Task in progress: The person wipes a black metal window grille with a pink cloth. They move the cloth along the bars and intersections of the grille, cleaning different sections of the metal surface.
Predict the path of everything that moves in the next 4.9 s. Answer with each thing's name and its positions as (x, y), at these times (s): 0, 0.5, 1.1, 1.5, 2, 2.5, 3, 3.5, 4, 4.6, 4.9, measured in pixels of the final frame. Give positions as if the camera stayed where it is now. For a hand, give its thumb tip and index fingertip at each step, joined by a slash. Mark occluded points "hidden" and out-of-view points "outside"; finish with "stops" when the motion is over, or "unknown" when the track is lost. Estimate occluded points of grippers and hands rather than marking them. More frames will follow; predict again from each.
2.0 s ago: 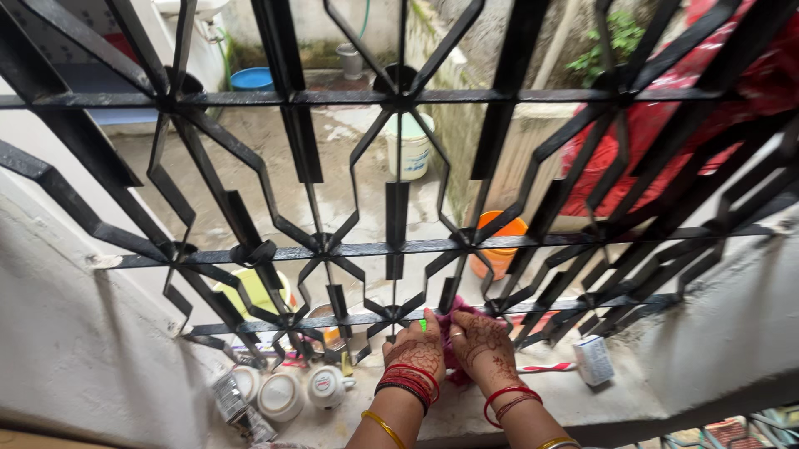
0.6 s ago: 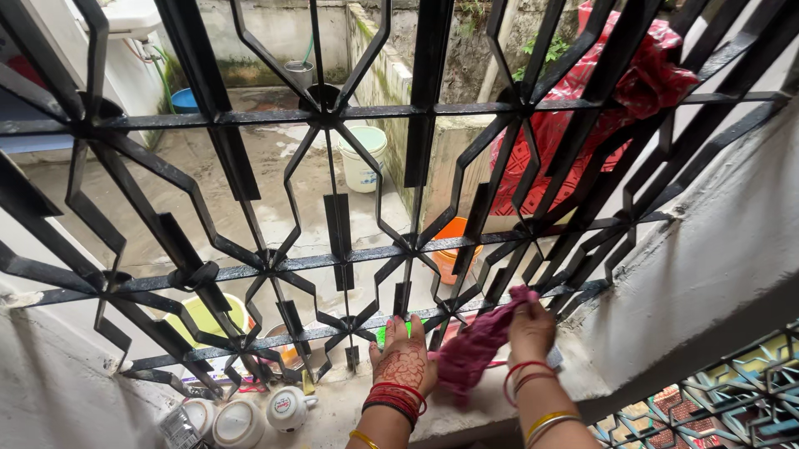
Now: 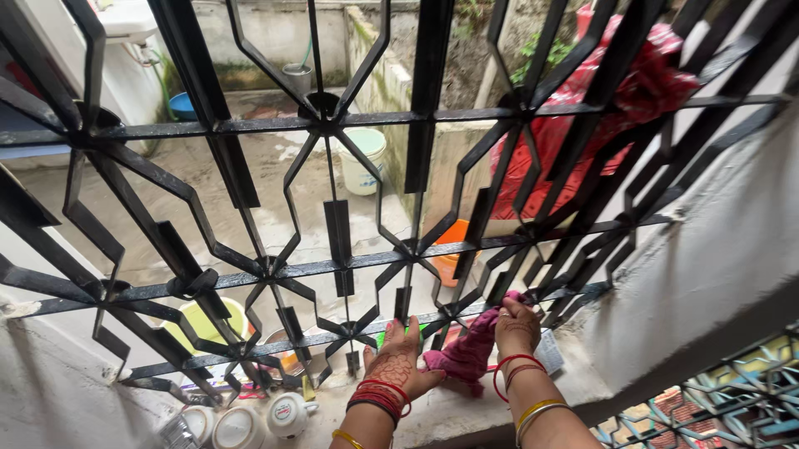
pink cloth: (471, 349) (494, 305) (471, 333) (469, 314) (458, 317) (462, 309) (473, 272) (439, 288) (441, 296) (423, 291) (404, 282)
left hand: (445, 381)/(411, 316) (438, 367)/(413, 333) (441, 371)/(423, 333) (435, 335)/(414, 291) (429, 323)/(404, 287) (436, 340)/(408, 283) (434, 330)/(402, 279) (426, 332)/(405, 278) (426, 329)/(421, 285) (402, 325)/(398, 273) (388, 302)/(388, 273)
right hand: (503, 310)/(505, 304) (522, 264)/(544, 249) (493, 302)/(513, 301) (491, 277)/(512, 268) (470, 293)/(479, 275) (472, 293)/(483, 276) (451, 261)/(476, 251) (443, 305)/(451, 275) (428, 316)/(432, 302) (428, 297)/(437, 273) (403, 295)/(406, 277)

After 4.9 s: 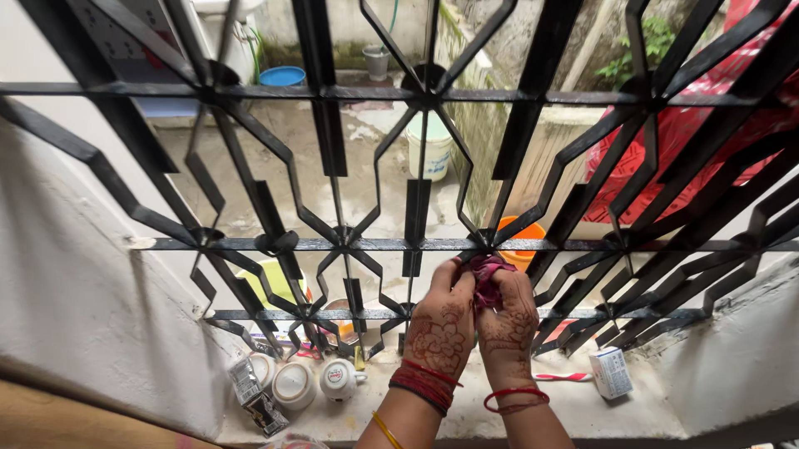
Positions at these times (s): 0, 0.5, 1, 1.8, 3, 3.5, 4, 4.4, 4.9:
pink cloth: (486, 277) (461, 307) (465, 268) (431, 304) (388, 261) (391, 300) (352, 288) (358, 303) (332, 292)
left hand: (467, 295)/(470, 266) (455, 318)/(450, 317) (446, 284)/(455, 257) (421, 305)/(417, 292) (376, 285)/(382, 260) (380, 321)/(385, 308) (339, 299)/(336, 278) (351, 319)/(353, 317) (317, 305)/(310, 285)
right hand: (480, 291)/(486, 272) (465, 319)/(465, 308) (461, 288)/(474, 259) (441, 316)/(441, 293) (390, 298)/(387, 276) (397, 328)/(394, 315) (359, 300)/(362, 270) (365, 320)/(356, 303) (346, 304)/(350, 277)

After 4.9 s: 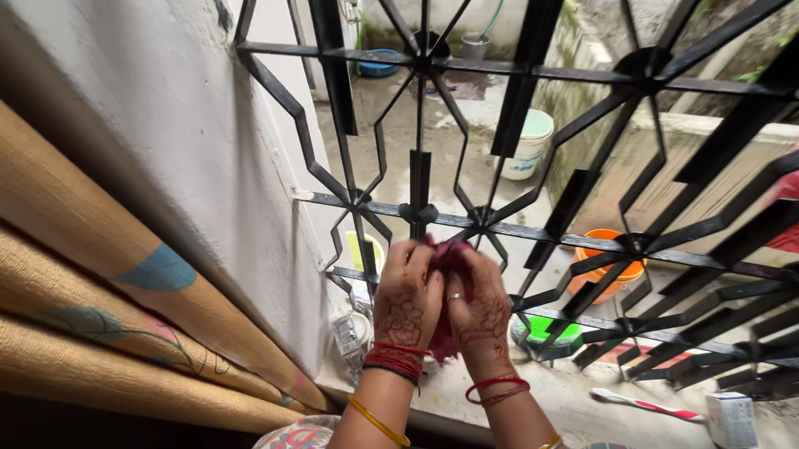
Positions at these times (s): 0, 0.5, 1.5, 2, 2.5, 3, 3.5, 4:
pink cloth: (447, 264) (441, 266) (428, 269) (435, 243) (483, 197) (497, 250) (514, 213) (514, 218)
left hand: (434, 274)/(431, 254) (428, 287)/(431, 278) (407, 275)/(404, 268) (436, 257)/(423, 247) (468, 233)/(470, 207) (486, 276)/(488, 264) (505, 216)/(479, 167) (511, 227)/(491, 173)
right hand: (455, 279)/(463, 253) (440, 295)/(452, 271) (393, 325)/(410, 266) (436, 278)/(442, 247) (476, 246)/(475, 201) (492, 285)/(491, 259) (496, 266)/(525, 221) (501, 272)/(519, 238)

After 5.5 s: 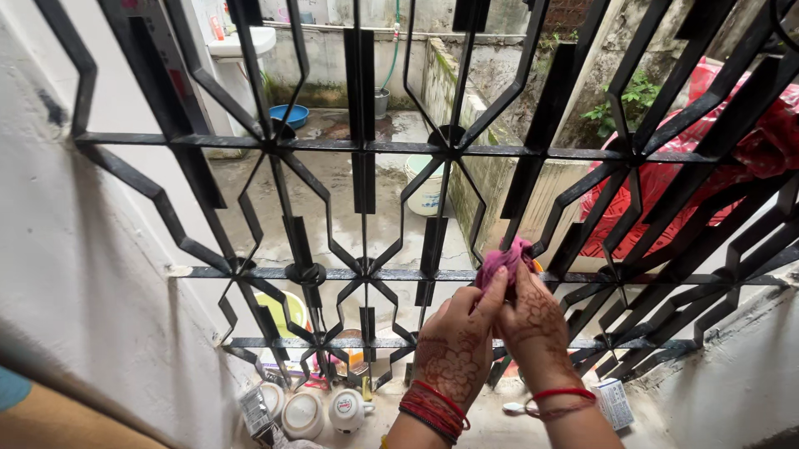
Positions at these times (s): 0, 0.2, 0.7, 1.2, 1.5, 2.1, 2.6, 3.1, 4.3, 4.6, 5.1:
pink cloth: (503, 264) (502, 264) (506, 325) (516, 291) (513, 305) (449, 257) (441, 296) (398, 266) (426, 270) (432, 275) (431, 285)
left hand: (490, 315)/(505, 268) (486, 311)/(499, 267) (489, 308)/(487, 290) (499, 312)/(500, 297) (505, 335)/(500, 317) (434, 293)/(435, 272) (422, 329)/(420, 309) (369, 298)/(370, 276) (409, 302)/(402, 254) (408, 295)/(410, 264) (404, 315)/(419, 268)
right hand: (501, 282)/(508, 260) (496, 289)/(506, 264) (513, 312)/(515, 300) (541, 292)/(538, 269) (536, 305)/(526, 286) (442, 294)/(446, 272) (437, 322)/(434, 304) (380, 302)/(383, 283) (439, 298)/(441, 266) (465, 301)/(449, 269) (444, 303)/(451, 264)

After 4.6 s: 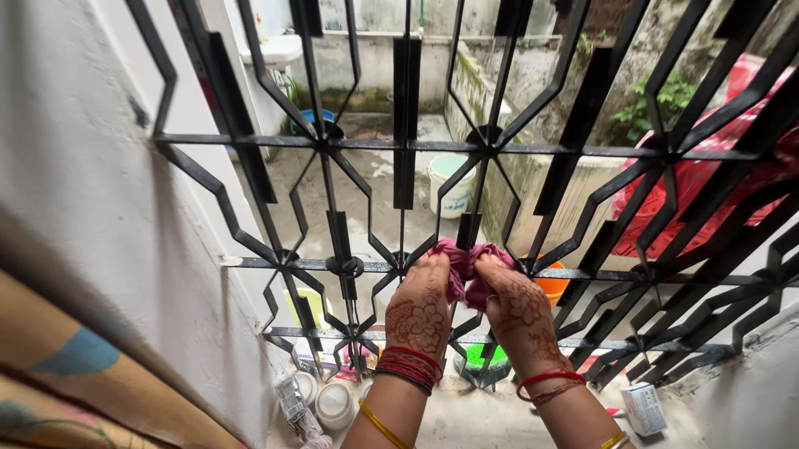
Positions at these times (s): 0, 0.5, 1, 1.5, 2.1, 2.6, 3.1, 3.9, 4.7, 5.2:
pink cloth: (464, 267) (464, 275) (458, 299) (473, 262) (456, 271) (474, 250) (469, 266) (443, 264) (486, 268) (489, 268)
left hand: (441, 285)/(443, 256) (439, 304)/(453, 258) (437, 317)/(444, 286) (457, 294)/(457, 237) (445, 292)/(452, 264) (467, 290)/(464, 234) (458, 287)/(468, 259) (441, 295)/(431, 261) (469, 296)/(476, 265) (474, 300)/(476, 270)
right hand: (496, 293)/(481, 261) (477, 293)/(483, 255) (470, 316)/(470, 295) (499, 286)/(494, 233) (471, 295)/(467, 258) (488, 280)/(494, 239) (487, 288)/(478, 260) (449, 296)/(445, 255) (491, 293)/(487, 259) (495, 302)/(488, 268)

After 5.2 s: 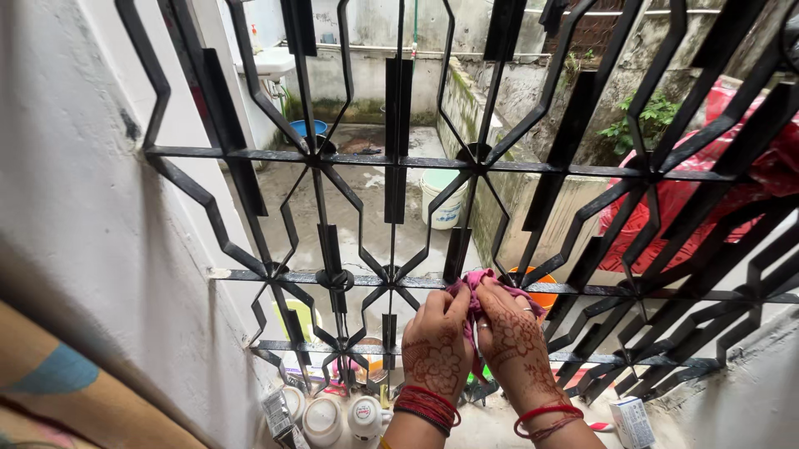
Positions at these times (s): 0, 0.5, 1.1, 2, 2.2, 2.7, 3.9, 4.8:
pink cloth: (478, 286) (526, 262) (531, 294) (461, 276) (454, 288) (406, 277) (386, 287) (341, 288)
left hand: (463, 318)/(465, 288) (501, 302)/(509, 260) (511, 328)/(515, 308) (437, 300)/(441, 284) (440, 319)/(438, 313) (377, 292)/(380, 259) (364, 309)/(366, 263) (318, 310)/(316, 261)
right hand: (484, 319)/(477, 286) (533, 295)/(539, 257) (525, 328)/(518, 287) (462, 298)/(461, 282) (454, 307)/(457, 292) (396, 319)/(392, 267) (414, 304)/(417, 280) (372, 323)/(374, 293)

